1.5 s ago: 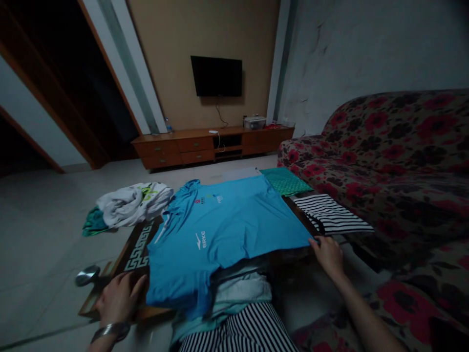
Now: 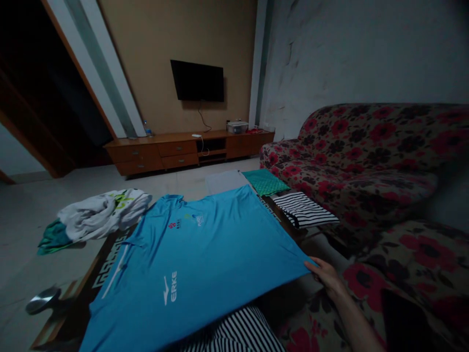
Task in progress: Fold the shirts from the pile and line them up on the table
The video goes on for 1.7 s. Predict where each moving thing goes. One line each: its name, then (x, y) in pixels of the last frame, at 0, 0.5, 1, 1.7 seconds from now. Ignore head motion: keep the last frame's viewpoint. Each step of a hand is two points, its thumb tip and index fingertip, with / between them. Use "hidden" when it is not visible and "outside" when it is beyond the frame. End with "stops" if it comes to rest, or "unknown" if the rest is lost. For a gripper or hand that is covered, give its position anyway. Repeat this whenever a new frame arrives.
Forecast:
blue polo shirt: (194, 259) (212, 251) (217, 240) (241, 232)
right hand: (305, 262)/(304, 260) (309, 272)/(305, 262) unknown

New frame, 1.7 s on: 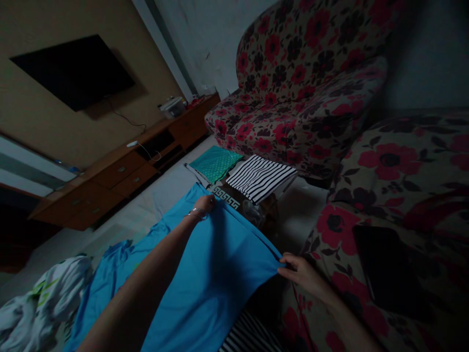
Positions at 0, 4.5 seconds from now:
blue polo shirt: (180, 269) (179, 307)
left hand: (211, 206)/(215, 205) outside
right hand: (278, 269)/(280, 269) (290, 269)/(288, 259)

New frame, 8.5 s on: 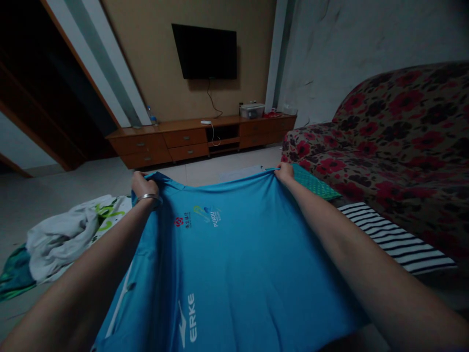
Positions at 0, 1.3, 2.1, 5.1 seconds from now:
blue polo shirt: (234, 264) (231, 297) (231, 297) (234, 334)
left hand: (153, 177)/(149, 176) outside outside (115, 273)/(120, 273)
right hand: (277, 171)/(277, 170) (389, 341)/(374, 311) (386, 333)/(368, 309) (307, 230)/(302, 227)

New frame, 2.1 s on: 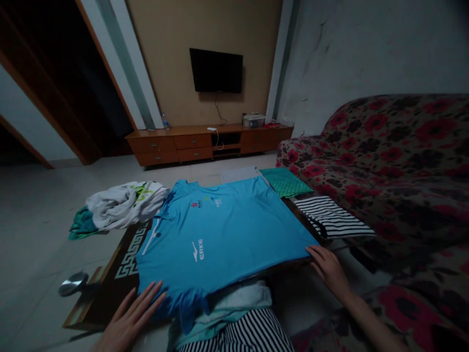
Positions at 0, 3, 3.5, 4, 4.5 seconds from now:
blue polo shirt: (224, 235) (224, 253) (234, 255) (233, 253) (220, 248)
left hand: (145, 320)/(166, 297) (156, 218)/(156, 222) (189, 234)/(193, 236) (198, 225)/(199, 226) (200, 228)/(197, 228)
right hand: (314, 261)/(306, 249) (279, 209)/(278, 208) (280, 211)/(278, 210) (281, 211)/(281, 210) (281, 208)/(279, 206)

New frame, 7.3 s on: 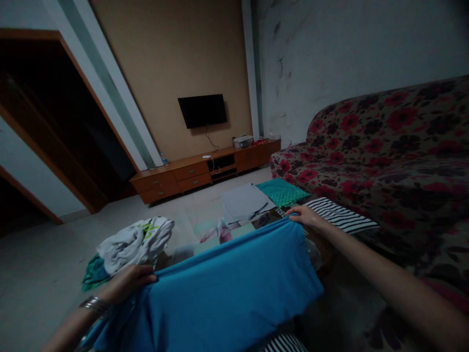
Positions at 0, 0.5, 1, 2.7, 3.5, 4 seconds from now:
blue polo shirt: (216, 288) (228, 263) (228, 256) (220, 270) (219, 268) (214, 274)
left hand: (157, 277)/(147, 286) (192, 246)/(191, 250) (196, 244)/(196, 236) unknown
right hand: (289, 219)/(285, 216) (275, 214)/(273, 213) (272, 210)/(271, 207) (316, 248)/(314, 242) (313, 244)/(310, 237) (280, 225)/(276, 221)

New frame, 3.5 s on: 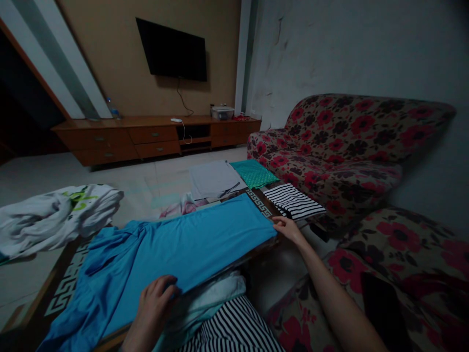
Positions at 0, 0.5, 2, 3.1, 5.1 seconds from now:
blue polo shirt: (176, 252) (168, 260) (168, 260) (164, 270) (164, 264)
left hand: (175, 295)/(178, 294) (187, 290)/(191, 270) (150, 309)/(138, 290) outside/(63, 327) outside
right hand: (274, 226)/(272, 220) (248, 207)/(245, 204) (218, 227)/(217, 224) (91, 223)/(92, 225) (75, 278)/(66, 281)

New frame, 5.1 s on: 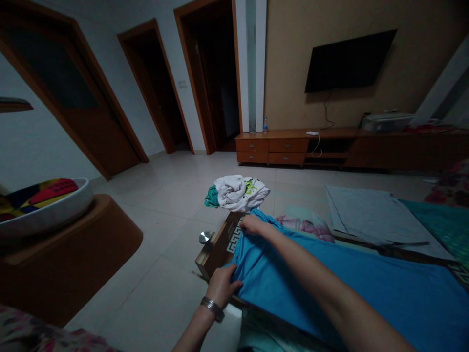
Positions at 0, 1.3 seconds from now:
left hand: (240, 284)/(239, 277) (218, 263)/(213, 246)

